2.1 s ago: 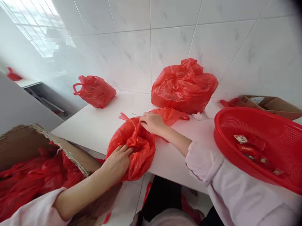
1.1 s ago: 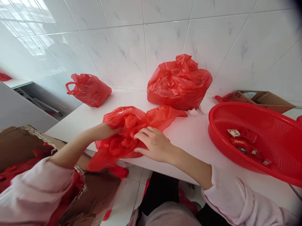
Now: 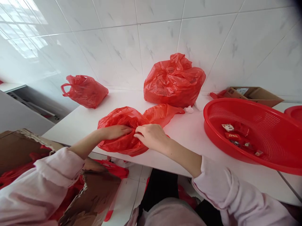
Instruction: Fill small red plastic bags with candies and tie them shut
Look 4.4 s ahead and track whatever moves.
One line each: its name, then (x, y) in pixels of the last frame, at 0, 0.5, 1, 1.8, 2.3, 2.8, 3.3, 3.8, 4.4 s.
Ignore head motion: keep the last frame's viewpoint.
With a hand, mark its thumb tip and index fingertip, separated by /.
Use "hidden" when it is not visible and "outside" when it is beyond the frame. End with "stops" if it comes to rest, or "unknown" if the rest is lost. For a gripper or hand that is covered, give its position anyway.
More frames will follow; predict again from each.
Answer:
open red plastic bag stuffed with bags: (123, 131) (122, 133) (122, 131) (118, 129) (90, 128) (77, 123) stops
bulging medium red plastic bag: (87, 92) (87, 92) (87, 92) (87, 92) (87, 92) (87, 92) (87, 88) (90, 88) (127, 95)
small red plastic bag: (160, 115) (160, 115) (160, 115) (160, 115) (160, 115) (160, 118) (155, 125) stops
left hand: (131, 130)/(133, 135) (121, 146)/(136, 136) (128, 130)/(133, 126) unknown
right hand: (134, 136)/(136, 136) (141, 145)/(143, 140) (131, 137)/(128, 140) (137, 138)/(140, 143) (153, 125)/(151, 126) (162, 139)/(162, 140) (162, 149)/(162, 152) stops

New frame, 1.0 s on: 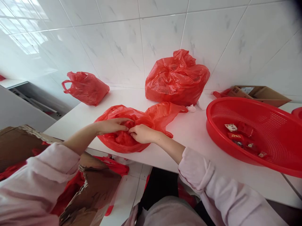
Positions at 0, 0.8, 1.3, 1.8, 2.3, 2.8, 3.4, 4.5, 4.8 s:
open red plastic bag stuffed with bags: (123, 129) (119, 127) (91, 125) (78, 120) stops
bulging medium red plastic bag: (88, 89) (88, 89) (88, 89) (88, 89) (87, 86) (90, 85) (128, 93) (113, 96) (113, 96)
small red plastic bag: (162, 116) (162, 116) (162, 116) (161, 117) (157, 124) (157, 124) (157, 124) (167, 141) (167, 141)
right hand: (132, 135)/(129, 138) (138, 136)/(141, 141) (154, 124)/(152, 125) (163, 137)/(163, 139) (163, 148)/(163, 151) (164, 148)/(162, 148) (164, 147)/(162, 150) (164, 140)/(160, 141) (186, 159)/(185, 158)

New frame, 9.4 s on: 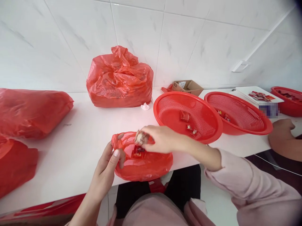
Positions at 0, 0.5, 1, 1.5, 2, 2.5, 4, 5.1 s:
small red plastic bag: (143, 159) (143, 159) (144, 158) (143, 160) (145, 159) (143, 160) (131, 169) (149, 155)
white patterned candy packet: (140, 137) (133, 158) (133, 158) (133, 158) (133, 158) (133, 158) hidden hidden
small red and gold candy: (194, 132) (186, 129) (174, 126) hidden hidden hidden hidden hidden
left hand: (118, 149)/(123, 136) (119, 154)/(123, 142) (120, 151)/(123, 139) (117, 152)/(120, 138) (118, 150)/(119, 135) (114, 150)/(116, 136) (65, 160)/(74, 107) (139, 146)/(146, 149)
right hand: (145, 140)/(142, 131) (192, 135)/(193, 130) (171, 124)/(173, 124) (184, 131)/(183, 129) (163, 118)/(162, 115) (182, 113)/(179, 112) (198, 113)/(185, 112) (157, 128)/(145, 122)

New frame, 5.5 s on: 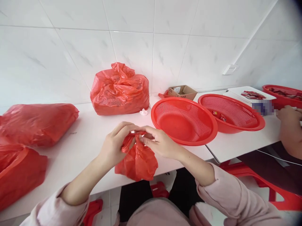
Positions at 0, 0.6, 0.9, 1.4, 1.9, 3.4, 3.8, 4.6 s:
small red plastic bag: (138, 160) (140, 152) (145, 164) (143, 161) (137, 156) (140, 152) (140, 156) (139, 162)
left hand: (133, 136)/(142, 130) (107, 142)/(119, 154) (149, 147)/(151, 145) (144, 137)/(141, 151) (126, 132)/(133, 135) (141, 147)/(141, 146) (139, 145)/(135, 147) (134, 143)/(134, 139)
right hand: (140, 140)/(133, 134) (163, 131)/(165, 137) (134, 131)/(139, 135) (133, 128)/(139, 120) (147, 154)/(144, 155) (157, 138)/(156, 132) (161, 140)/(161, 136) (141, 148)/(140, 144)

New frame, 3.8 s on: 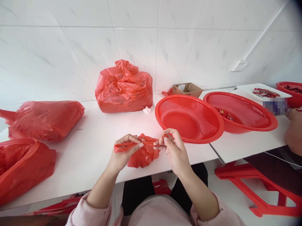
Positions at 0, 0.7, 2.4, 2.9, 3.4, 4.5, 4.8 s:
bulging medium red plastic bag: (46, 121) (46, 121) (46, 121) (46, 121) (46, 121) (104, 126) (110, 129)
small red plastic bag: (143, 153) (141, 159) hidden hidden hidden hidden hidden
small red plastic bag: hidden hidden hidden hidden hidden (88, 130) (104, 126)
left hand: (142, 143)/(138, 144) (137, 140)/(136, 136) unknown
right hand: (164, 137)/(164, 134) (144, 145)/(142, 141) (141, 169)/(138, 169) (141, 168)/(137, 168) (141, 168)/(137, 168) (138, 151)/(138, 139) (126, 124)/(123, 121)

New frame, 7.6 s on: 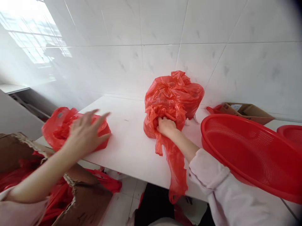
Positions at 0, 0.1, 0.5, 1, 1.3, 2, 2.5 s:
open red plastic bag stuffed with bags: (73, 130) (73, 130) (70, 129) (61, 127) (61, 127) hidden hidden
small red plastic bag: (174, 161) (173, 160) (180, 157) (177, 151) (189, 183) outside hidden
red plastic colander basket: (255, 156) (255, 156) (255, 156) (255, 156) (255, 156) (276, 155) outside
red plastic colander basket: (291, 134) (291, 134) (291, 134) (291, 134) (291, 134) outside hidden
left hand: (110, 132)/(109, 117) (95, 134)/(87, 117) (64, 142)/(73, 137) (92, 134)/(94, 121) (161, 147)/(169, 128) (220, 157)/(221, 150) (280, 173)/(278, 153)

